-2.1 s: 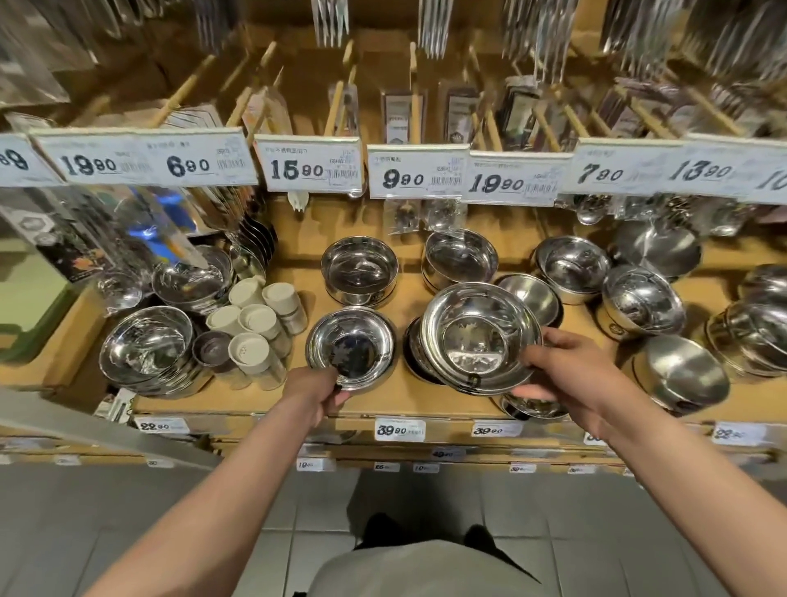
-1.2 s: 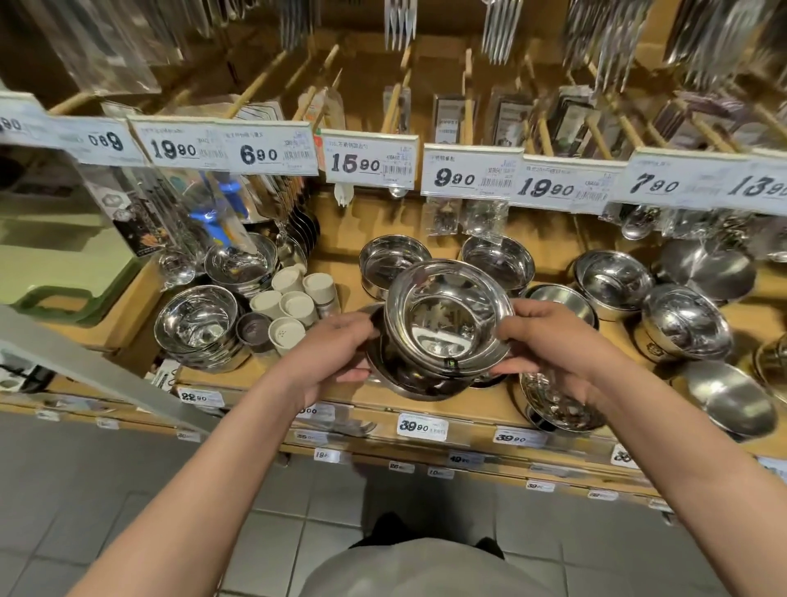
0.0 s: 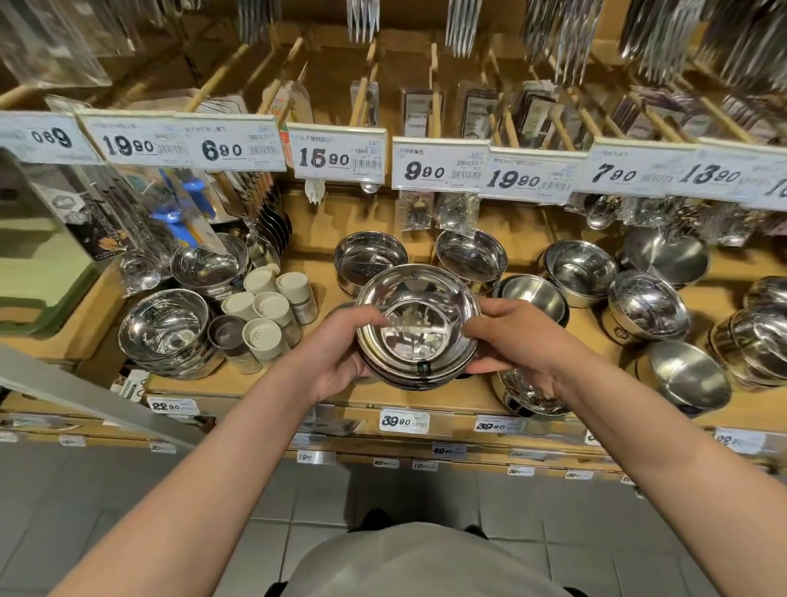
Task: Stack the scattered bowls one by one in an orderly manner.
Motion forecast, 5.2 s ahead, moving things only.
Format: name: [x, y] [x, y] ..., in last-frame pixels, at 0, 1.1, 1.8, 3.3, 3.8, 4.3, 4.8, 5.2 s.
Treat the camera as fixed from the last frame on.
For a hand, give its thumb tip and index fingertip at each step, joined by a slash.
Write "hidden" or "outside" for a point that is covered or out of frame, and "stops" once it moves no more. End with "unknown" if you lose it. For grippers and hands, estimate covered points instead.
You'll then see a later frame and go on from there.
stack of polished wide-rimmed steel bowls: [418, 320] [423, 297] [419, 300] [411, 292] [352, 343] [364, 338] stops
polished wide-rimmed steel bowl: [414, 357] [419, 328] [416, 332] hidden hidden hidden hidden hidden
large brushed steel bowl: hidden [363, 359] [363, 359] [288, 298] [250, 308] [297, 308] [448, 305] [478, 318]
large polished steel bowl: [529, 391] [529, 391] [529, 391] [529, 391] [529, 391] [529, 391] [529, 391] [567, 375]
left hand: [390, 328]/[400, 328] [381, 306]/[395, 269] [380, 307]/[388, 270] [253, 336]/[253, 325] [214, 356]/[213, 339] [259, 352]/[263, 340] [406, 333]/[407, 324] [438, 343]/[429, 332]
right hand: [454, 329]/[442, 316] [458, 297]/[453, 290] [450, 329]/[447, 315] [438, 319]/[434, 306] [377, 366]/[375, 349] [364, 352]/[391, 345] [521, 410]/[513, 420] [572, 388]/[571, 383]

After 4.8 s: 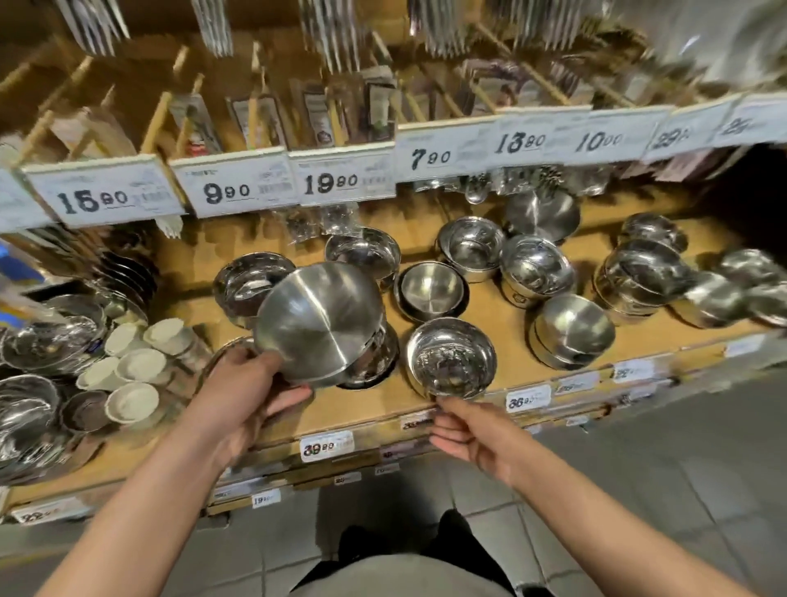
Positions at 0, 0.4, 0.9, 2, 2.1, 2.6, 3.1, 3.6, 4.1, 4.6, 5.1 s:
large brushed steel bowl: [320, 322] [358, 327] [348, 363] [389, 365] [374, 368] [297, 396] [301, 463] [357, 408] [378, 358] [370, 346] [374, 348]
large polished steel bowl: [450, 359] [457, 359] [468, 357] [501, 347] [500, 343] [487, 349] stops
polished straight-sided steel bowl: [375, 357] [375, 357] [375, 357] [375, 357] [375, 357] [375, 357] [359, 349] [402, 295] [472, 289] [461, 293] [442, 300]
polished wide-rimmed steel bowl: [375, 369] [375, 369] [375, 369] [375, 369] [375, 369] [375, 369] [357, 357] [393, 307] [461, 299] [451, 304] [434, 309]
left hand: [288, 361]/[291, 351] [328, 361]/[321, 351] [323, 410]/[325, 399] [356, 414]/[362, 406] [340, 418]/[347, 409] [272, 457]/[279, 448] [266, 524]/[263, 515] [329, 445]/[318, 433] [339, 373]/[338, 363] [356, 380]/[358, 377] [358, 367]/[355, 381]
right hand: [434, 403]/[431, 413] [480, 365]/[480, 360] [486, 369]/[490, 357] [508, 366]/[501, 360] [507, 363]/[501, 360] [426, 387]/[423, 382] [369, 369]/[377, 348] [424, 317]/[414, 305] [486, 316]/[482, 297] [477, 322]/[472, 300] [457, 329]/[456, 311]

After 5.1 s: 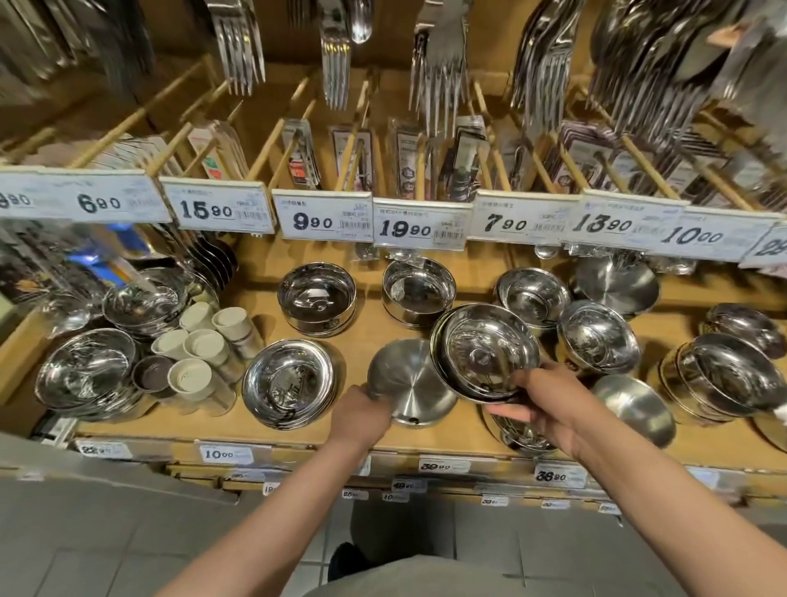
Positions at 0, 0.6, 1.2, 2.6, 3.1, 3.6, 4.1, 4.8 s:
polished straight-sided steel bowl: [488, 352] [378, 361] [409, 335] [337, 341] [406, 351] [403, 372] [412, 391] [457, 393]
polished wide-rimmed steel bowl: [478, 358] [370, 372] [288, 354] [217, 370] [291, 378] stops
left hand: [390, 395]/[384, 408] [325, 353]/[349, 355] [252, 363]/[267, 350] [181, 394]/[192, 380] [244, 369]/[249, 371] [246, 378]/[254, 363] [246, 384]/[249, 368] [248, 382]/[244, 364]
right hand: [498, 386]/[501, 367] [398, 391]/[395, 377] [433, 357]/[431, 344] [364, 347]/[365, 349] [434, 363]/[428, 364] [432, 387]/[428, 384] [439, 409]/[436, 407] [481, 412]/[476, 408]

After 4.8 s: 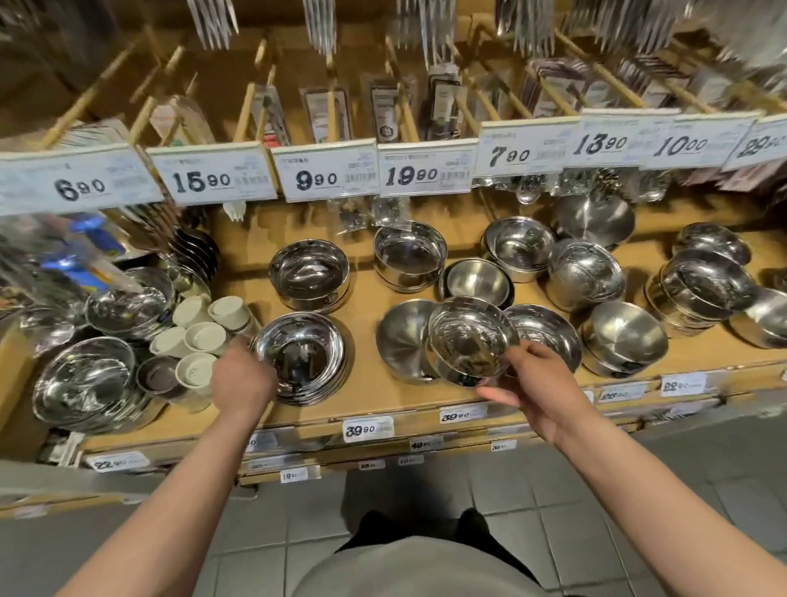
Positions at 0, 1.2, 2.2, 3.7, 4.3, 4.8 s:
polished straight-sided steel bowl: [471, 340] [764, 290] [727, 267] [735, 269] stops
small brushed steel bowl: [762, 318] [762, 318] [762, 318] [769, 316] [749, 356] [716, 368]
left hand: [259, 367]/[251, 351] [620, 293]/[628, 297] [696, 268]/[696, 278] [633, 299]/[656, 303] [527, 370]/[534, 374] [512, 378]/[509, 377]
right hand: [496, 353]/[490, 352] outside/[786, 312] [759, 266]/[752, 281] [779, 328]/[776, 329] [772, 380]/[762, 366] [737, 399]/[727, 384]

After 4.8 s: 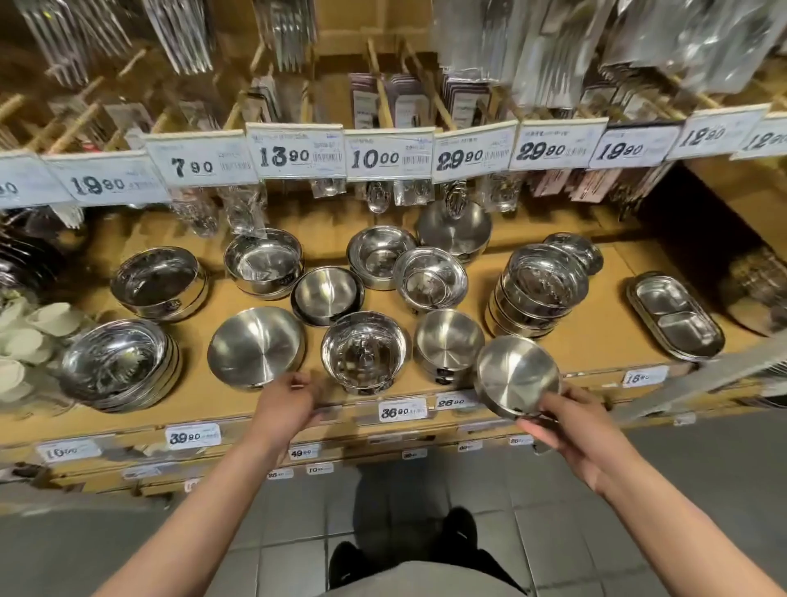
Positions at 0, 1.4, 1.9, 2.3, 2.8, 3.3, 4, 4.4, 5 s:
large brushed steel bowl: [256, 347] [256, 347] [256, 347] [257, 348] [248, 371] [246, 370] stops
small brushed steel bowl: [516, 375] [451, 328] stops
left hand: [321, 385]/[317, 384] [415, 328]/[417, 336] [237, 367]/[243, 367] [246, 372]/[240, 383] [234, 406]/[236, 404] [225, 405]/[229, 404] [333, 424]/[340, 423] [488, 369]/[488, 366] [536, 332]/[525, 289]
right hand: [529, 406]/[527, 391] [474, 342]/[473, 351] [445, 391]/[440, 405] [379, 374]/[385, 376] [372, 391]/[376, 379] [381, 381]/[382, 377] [487, 391]/[486, 389] [566, 347]/[555, 349] [571, 285]/[552, 285]

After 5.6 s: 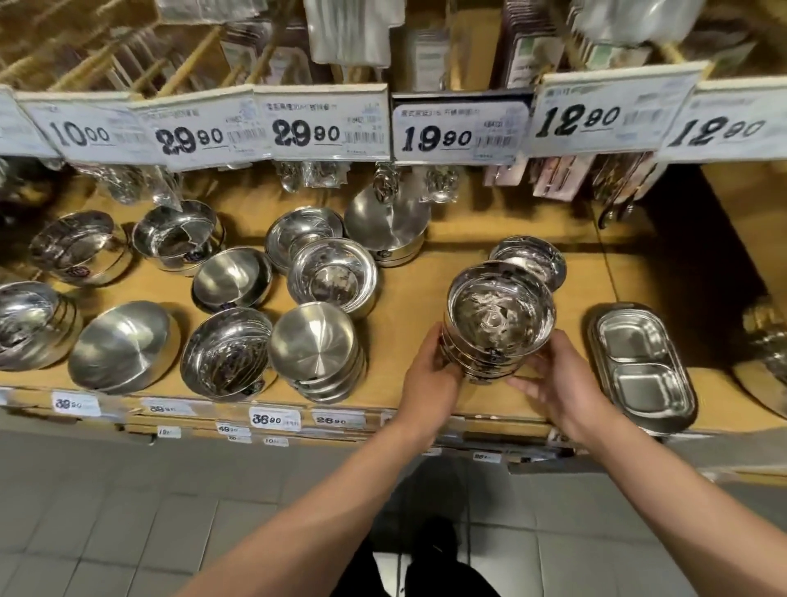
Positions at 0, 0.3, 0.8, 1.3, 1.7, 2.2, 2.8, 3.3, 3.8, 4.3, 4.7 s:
polished wide-rimmed steel bowl: [332, 275] [332, 275] [332, 275] [332, 275] [332, 275] [334, 274] [365, 235] [360, 268] [337, 278] [376, 314] [291, 322]
small brushed steel bowl: hidden hidden hidden hidden hidden hidden [324, 283] [329, 281] [236, 267] [235, 293] [119, 335]
left hand: [466, 363]/[463, 321] [466, 369]/[472, 328] [293, 419]/[301, 410] [300, 393]/[302, 357] [250, 380]/[257, 360] [212, 319]/[223, 308] [295, 288]/[297, 289] [311, 299]/[319, 302] [221, 305]/[243, 286] [226, 334]/[239, 307] [112, 365]/[122, 356]
right hand: [540, 327]/[516, 324] [555, 332]/[531, 325] [424, 381]/[417, 377] [375, 350]/[374, 338] [367, 302]/[364, 307] [363, 291]/[365, 290] [395, 264]/[399, 260] [381, 299]/[395, 293] [362, 312]/[372, 305] [408, 350]/[412, 343] [326, 356]/[338, 334]

